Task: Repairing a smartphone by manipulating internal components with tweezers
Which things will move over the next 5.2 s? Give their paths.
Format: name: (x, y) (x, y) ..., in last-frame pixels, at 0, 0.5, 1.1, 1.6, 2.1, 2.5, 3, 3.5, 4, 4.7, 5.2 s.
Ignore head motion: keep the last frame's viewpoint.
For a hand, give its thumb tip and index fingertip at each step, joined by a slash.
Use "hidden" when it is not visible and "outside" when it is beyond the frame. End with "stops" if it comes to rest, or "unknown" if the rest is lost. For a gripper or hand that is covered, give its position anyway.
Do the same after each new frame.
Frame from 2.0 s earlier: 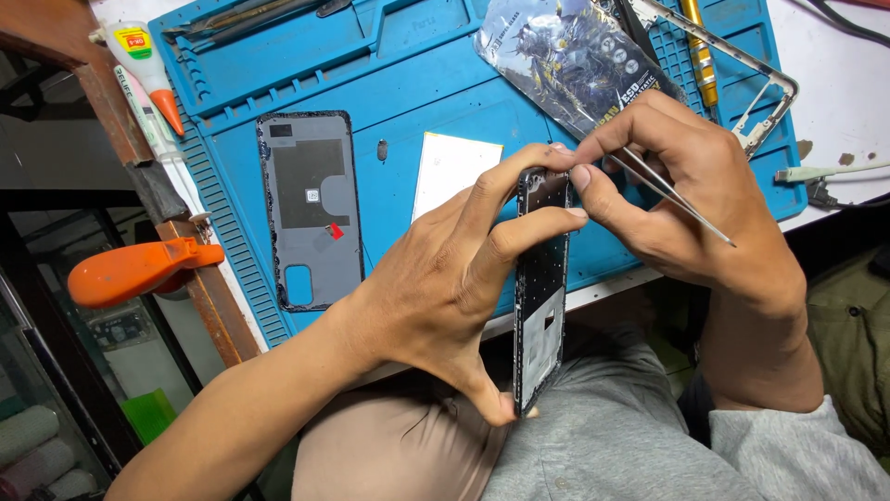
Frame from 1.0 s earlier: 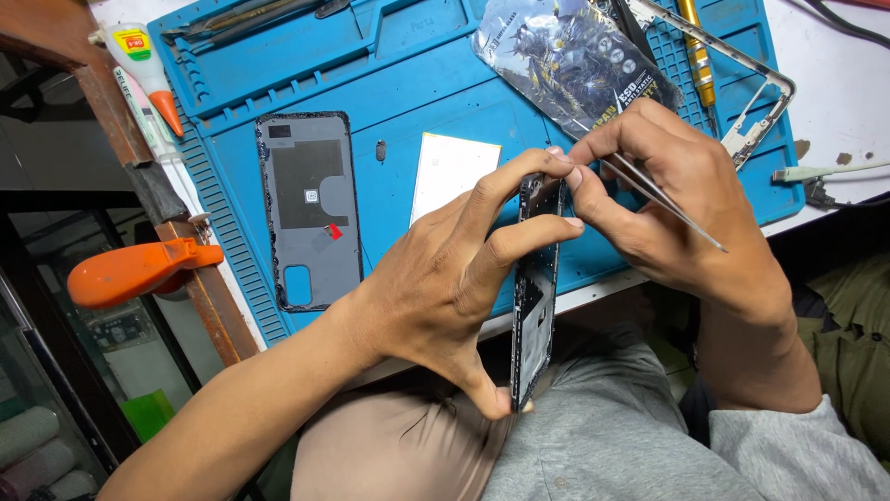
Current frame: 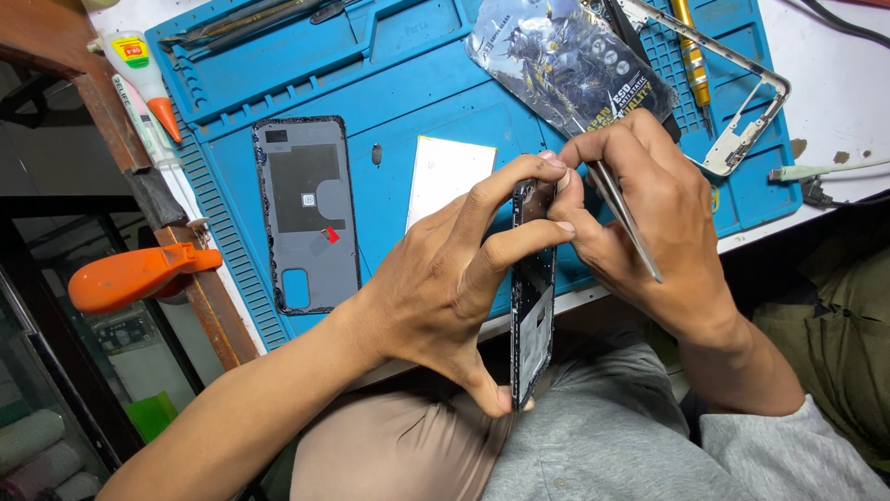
left hand: (514, 421)/(567, 230) (519, 417)/(564, 221) (518, 418)/(565, 224) (518, 417)/(558, 213) (513, 429)/(549, 207) (509, 424)/(564, 231) (514, 413)/(575, 241) (519, 414)/(574, 232) (516, 414)/(574, 234) (511, 409)/(573, 234) (518, 408)/(574, 226)
right hand: (567, 179)/(566, 162) (566, 174)/(580, 165) (555, 175)/(583, 168) (558, 176)/(577, 162) (597, 175)/(599, 176) (573, 170)/(578, 164) (564, 179)/(584, 175) (565, 183)/(586, 171) (565, 188)/(575, 174) (574, 183)/(583, 174) (561, 194)/(585, 175)

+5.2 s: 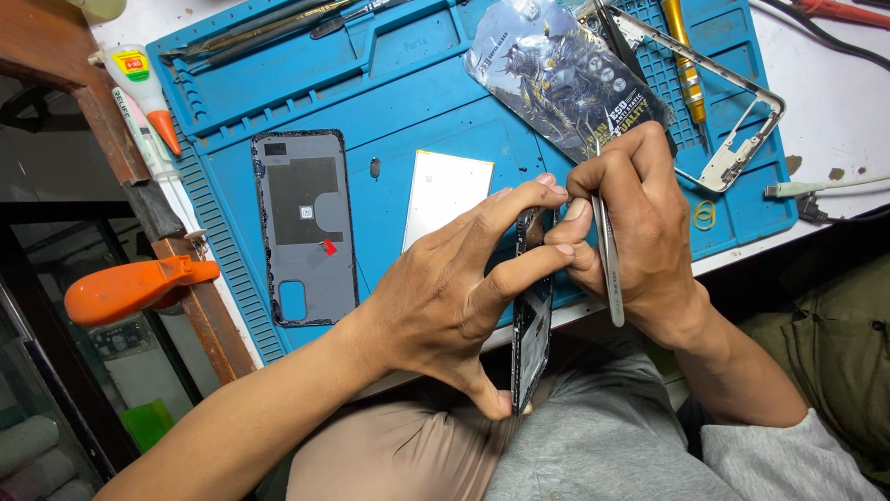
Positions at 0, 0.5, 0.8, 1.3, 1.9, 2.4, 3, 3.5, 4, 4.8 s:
black smartphone chassis: (533, 308) (526, 295) (528, 294) (527, 299) (534, 317) (537, 312) (544, 324) (535, 309) (542, 325) (531, 301)
silver metal tweezers: (606, 238) (684, 252) (650, 230) (608, 278) (637, 253) (653, 269) (660, 266) (651, 267) (663, 270) (644, 282)
left hand: (514, 426)/(570, 244) (514, 443)/(539, 216) (513, 439)/(536, 213) (514, 441)/(543, 230) (508, 457)/(554, 258) (496, 469)/(540, 247) (512, 473)/(556, 253) (510, 459)/(544, 240) (516, 488)/(550, 239) (534, 470)/(529, 228)
right hand: (558, 210)/(581, 191) (652, 215)/(649, 231) (593, 207)/(613, 173) (563, 239)/(564, 233) (582, 217)/(580, 230) (565, 261)/(576, 242) (591, 202)/(564, 230) (585, 257)/(562, 233) (587, 205)/(585, 247) (579, 287)/(560, 232)

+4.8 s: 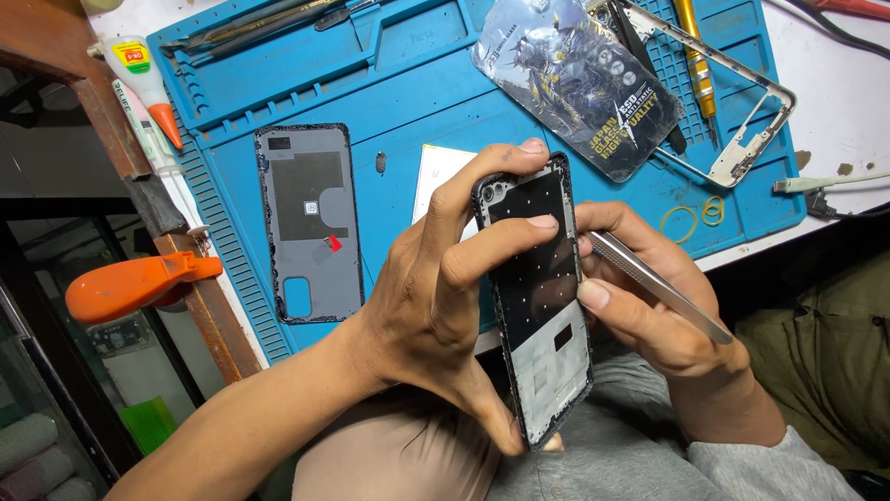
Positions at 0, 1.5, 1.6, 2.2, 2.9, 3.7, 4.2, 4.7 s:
black smartphone chassis: (537, 301) (547, 310) (548, 308) (538, 287) (522, 277) (536, 293) (525, 267) (524, 254)
silver metal tweezers: (649, 281) (616, 253) (626, 250) (650, 245) (647, 295) (646, 278) (631, 315) (621, 315)
left hand: (541, 470)/(538, 228) (536, 456)/(565, 235) (538, 455)/(567, 231) (527, 439)/(555, 229) (545, 440)/(511, 207) (553, 460)/(525, 210) (568, 420)/(522, 208) (549, 410)/(517, 194)
right hand: (584, 287)/(564, 230) (583, 181)/(581, 188) (589, 178)/(585, 188) (585, 190)/(572, 202) (586, 313)/(567, 245) (580, 220)/(591, 269) (583, 269)/(576, 275) (586, 266)/(588, 260)

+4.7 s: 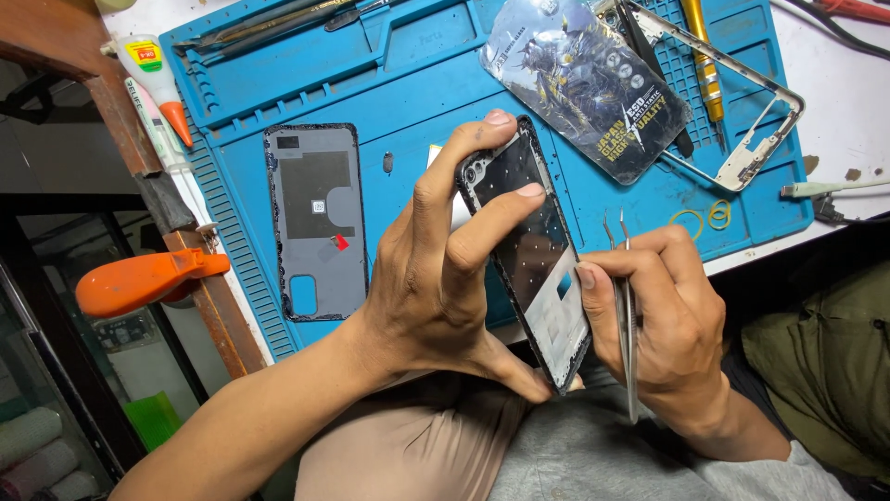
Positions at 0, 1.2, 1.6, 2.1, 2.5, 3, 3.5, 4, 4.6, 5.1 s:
black smartphone chassis: (530, 256) (529, 260) (507, 222) (508, 220) (507, 221) stops
silver metal tweezers: (626, 317) (648, 336) (663, 308) (616, 290) (611, 291) (586, 306) (567, 249) (595, 263) (599, 234) (593, 227)
left hand: (553, 412)/(524, 196) (544, 420)/(523, 194) (543, 362)/(502, 134) (537, 364)/(507, 139) (542, 354)/(508, 145) (543, 354)/(505, 148) (542, 349)/(504, 149) (535, 361)/(500, 145) (537, 360)/(504, 153) (538, 351)/(503, 152)
right hand: (591, 268)/(593, 262) (600, 318)/(587, 277) (638, 277)/(662, 258) (576, 270)/(581, 243) (571, 269)/(574, 246) (556, 263)/(556, 240) (535, 218)/(533, 183) (555, 232)/(545, 206) (550, 206)/(540, 183) (549, 199)/(538, 176)

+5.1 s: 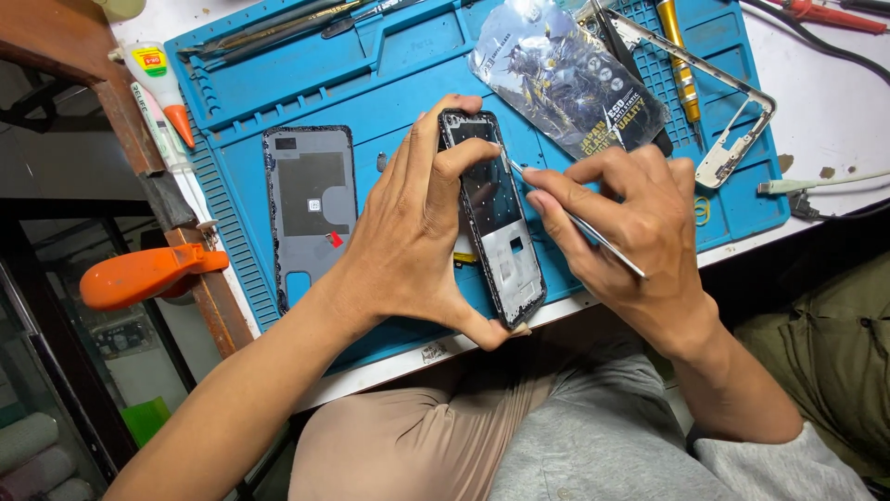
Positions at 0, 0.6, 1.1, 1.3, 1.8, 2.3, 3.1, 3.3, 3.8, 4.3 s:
black smartphone chassis: (494, 220) (491, 219) (491, 219) (491, 220) (502, 227) (504, 237) (506, 245) (512, 250) (492, 210) (494, 211)
silver metal tweezers: (578, 221) (595, 287) (604, 323) (623, 358) (605, 288) (597, 293) (600, 301) (622, 286) (633, 337) (615, 340)
left hand: (527, 340)/(491, 148) (527, 343)/(490, 148) (526, 341)/(493, 148) (527, 342)/(491, 149) (509, 382)/(490, 173) (512, 390)/(502, 174) (506, 396)/(500, 185) (511, 402)/(508, 190) (538, 343)/(482, 156) (544, 329)/(482, 159)
right hand: (536, 195)/(525, 173) (554, 259)/(542, 229) (569, 295)/(559, 265) (586, 330)/(571, 307) (560, 279)/(557, 257) (573, 281)/(577, 276) (563, 279)/(567, 287) (590, 254)/(572, 259) (596, 310)/(612, 285) (580, 310)/(592, 294)

